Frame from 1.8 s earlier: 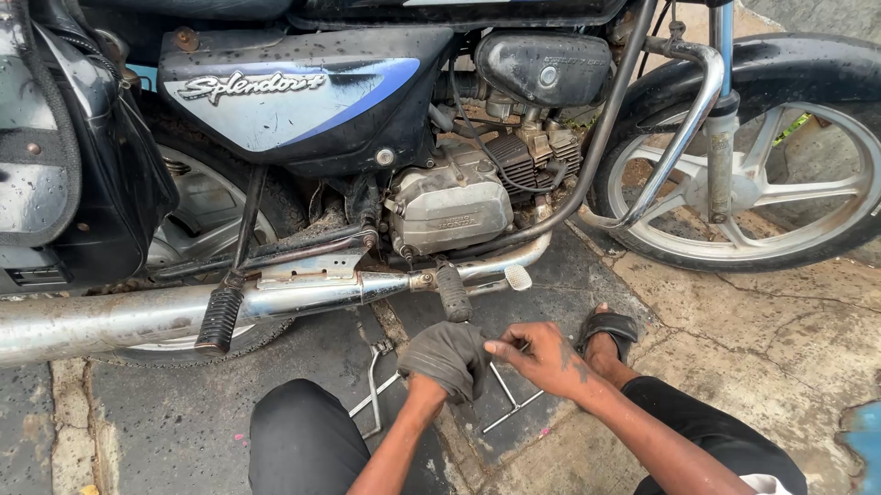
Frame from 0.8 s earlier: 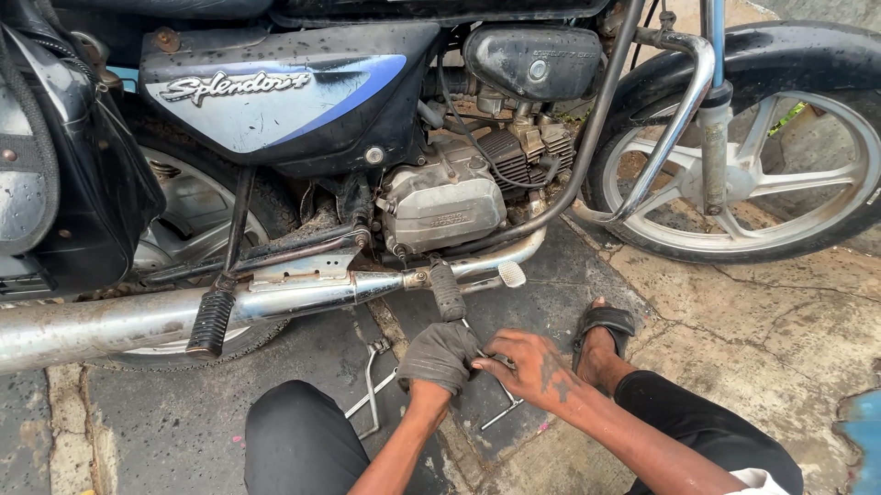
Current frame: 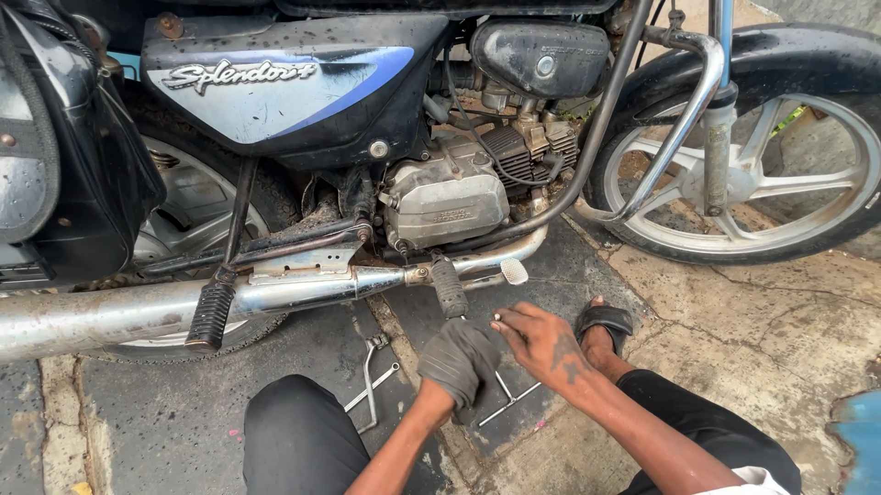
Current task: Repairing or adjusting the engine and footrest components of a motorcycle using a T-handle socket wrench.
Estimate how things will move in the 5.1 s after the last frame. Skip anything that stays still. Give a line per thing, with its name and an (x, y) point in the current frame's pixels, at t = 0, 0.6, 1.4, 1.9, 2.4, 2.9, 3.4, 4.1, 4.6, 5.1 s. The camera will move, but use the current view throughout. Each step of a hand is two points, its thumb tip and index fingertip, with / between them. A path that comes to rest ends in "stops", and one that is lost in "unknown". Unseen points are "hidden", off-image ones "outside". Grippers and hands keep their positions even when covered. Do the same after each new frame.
gray cloth rag: (458, 360) (450, 352) (452, 356) (451, 357) (449, 358) (456, 361) (448, 346) (445, 356) stops
long metal bolt: (497, 318) (500, 327) (484, 349) (486, 335) (485, 340) (483, 326) (491, 323) (483, 329) (479, 332) (477, 337)
left hand: (481, 348)/(480, 334) (465, 336)/(469, 328) (470, 339)/(478, 332) (472, 330)/(477, 326) (468, 336)/(473, 334) (467, 338)/(479, 336) (468, 326)/(474, 306) (470, 362)/(465, 336) (463, 360)/(461, 352) (457, 358)/(456, 353)
right hand: (497, 327)/(495, 313) (502, 330)/(499, 308) (485, 353)/(473, 325) (482, 347)/(485, 338) (490, 351)/(483, 335) (497, 341)/(485, 327) (498, 334)/(497, 321) (490, 348)/(490, 338) (510, 346)/(492, 323) (484, 351)/(488, 347)

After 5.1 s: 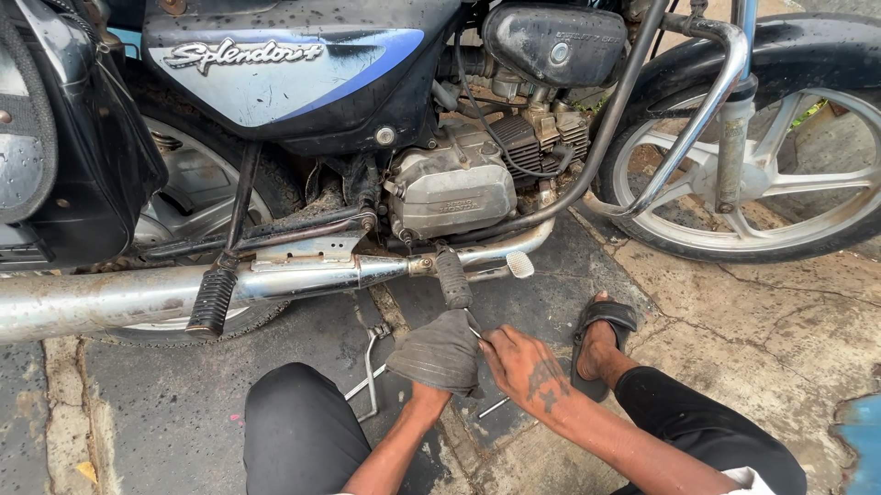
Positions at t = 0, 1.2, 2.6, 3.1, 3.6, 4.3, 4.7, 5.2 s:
left hand: (455, 352)/(454, 347) (456, 356)/(455, 344) (457, 342)/(461, 332) (450, 342)/(454, 330) (412, 363)/(416, 351) (415, 374)/(417, 359) stops
right hand: (483, 347)/(487, 343) (482, 347)/(479, 343) (500, 356)/(490, 326) (483, 346)/(484, 337) (481, 335)/(479, 350) (508, 348)/(490, 316) (479, 341)/(484, 335) (481, 333)/(479, 343)

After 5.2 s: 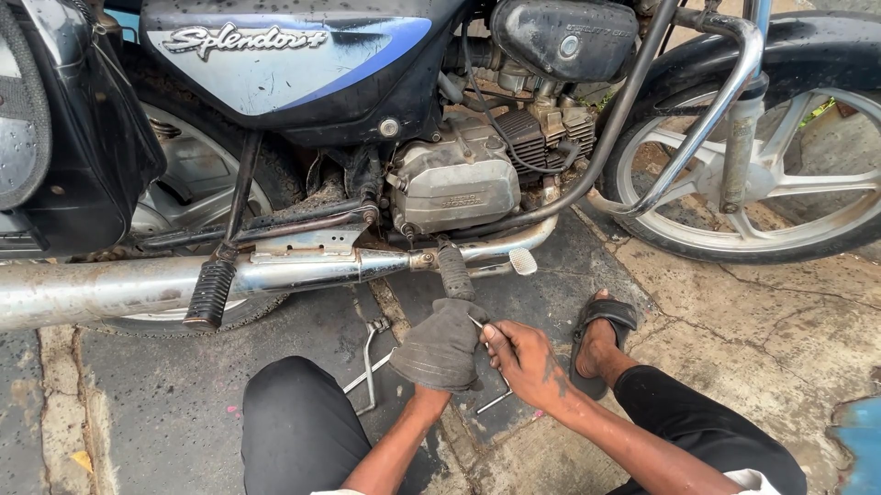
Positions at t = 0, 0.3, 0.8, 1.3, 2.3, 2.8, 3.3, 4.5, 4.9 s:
long metal bolt: (476, 323) (480, 328) (478, 327) (478, 328) (481, 311) (471, 324) (491, 346) hidden (490, 320)
left hand: (416, 369)/(418, 353) (417, 369)/(418, 353) (421, 372)/(421, 354) (453, 348)/(449, 329) (473, 324)/(476, 345) (464, 330)/(466, 354) (474, 346)/(474, 339) (477, 353)/(473, 334) (466, 340)/(463, 325)
right hand: (485, 333)/(483, 343) (482, 343)/(482, 328) (503, 355)/(495, 329) (482, 343)/(485, 333) (494, 322)/(481, 350) (482, 333)/(471, 360) (491, 357)/(492, 336) (501, 330)/(495, 326) (498, 320)/(490, 315)

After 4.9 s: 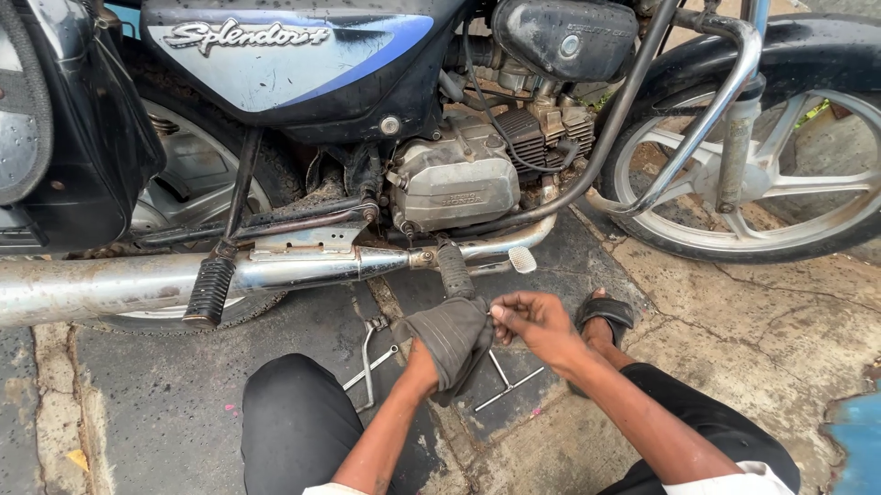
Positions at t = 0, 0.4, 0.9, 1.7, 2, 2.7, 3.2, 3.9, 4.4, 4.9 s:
gray cloth rag: (450, 342) (440, 339) (409, 338) (351, 368) (332, 377) (299, 378) (303, 364) (342, 362) (383, 310) (435, 345)
long metal bolt: (489, 315) (490, 311) (495, 286) (483, 238) hidden hidden hidden hidden hidden hidden
left hand: (465, 336)/(462, 321) (453, 325)/(455, 315) (443, 304)/(452, 309) (428, 296)/(440, 306) (433, 300)/(447, 318) (432, 301)/(446, 316) (431, 304)/(443, 315) (429, 305)/(440, 311) (438, 343)/(438, 334) (465, 349)/(453, 324)
right hand: (497, 315)/(490, 311) (498, 316)/(489, 305) (508, 298)/(502, 285) (477, 238)/(480, 232) (475, 242)/(475, 233) (473, 240)/(476, 231) (469, 237)/(479, 234) (468, 236)/(483, 240) (486, 405)/(489, 383) (507, 386)/(517, 382)

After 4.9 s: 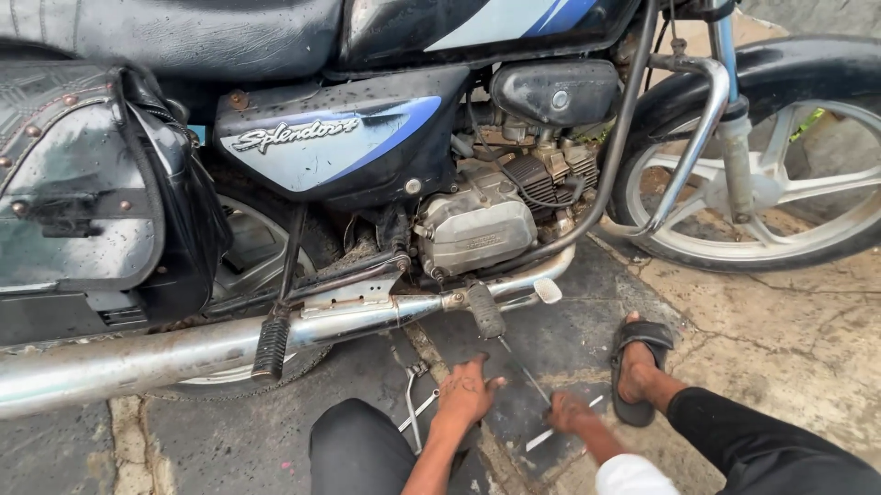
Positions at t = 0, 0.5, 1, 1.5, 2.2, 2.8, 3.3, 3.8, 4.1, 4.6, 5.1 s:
gray cloth rag: (464, 370) (507, 403) stops
T-handle socket wrench: (524, 370) (547, 361) (527, 367) (505, 345) (506, 335) (506, 335) (506, 330) (508, 326) (522, 326) (511, 323) (507, 328)
left hand: (499, 377)/(485, 353) (534, 378)/(532, 388) (531, 375)/(531, 372) (505, 352)/(512, 349) (513, 346)/(500, 325) (510, 346)/(501, 332) (511, 343)/(505, 322) (514, 347)/(532, 338) (528, 348)/(541, 346) (519, 347)/(530, 349) (518, 349)/(531, 339)
right hand: (546, 414)/(555, 409) (564, 405)/(567, 417) (537, 446)/(542, 401) (515, 401)/(525, 357) (532, 398)/(520, 353) (532, 398)/(522, 354) (530, 386)/(524, 351) (534, 369)/(531, 350) (530, 355)/(529, 353) (520, 357)/(524, 360) (533, 368)/(546, 390)

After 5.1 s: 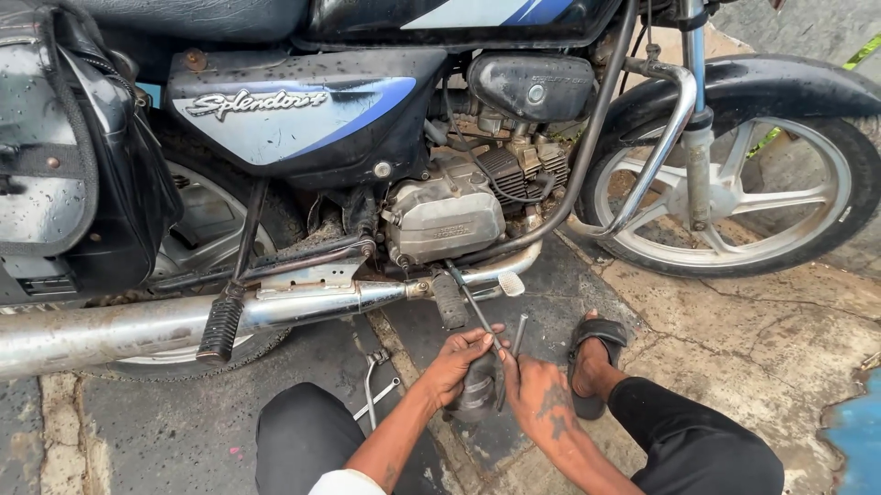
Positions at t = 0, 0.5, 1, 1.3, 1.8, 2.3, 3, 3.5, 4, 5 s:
right hand: (504, 356)/(516, 378) (517, 353)/(507, 380) (516, 381)/(498, 355) (509, 384)/(495, 349) (503, 365)/(505, 355) (506, 363)/(509, 359) (525, 357)/(513, 359) (498, 400)/(487, 372) (490, 361)/(489, 348) (508, 345)/(547, 318)

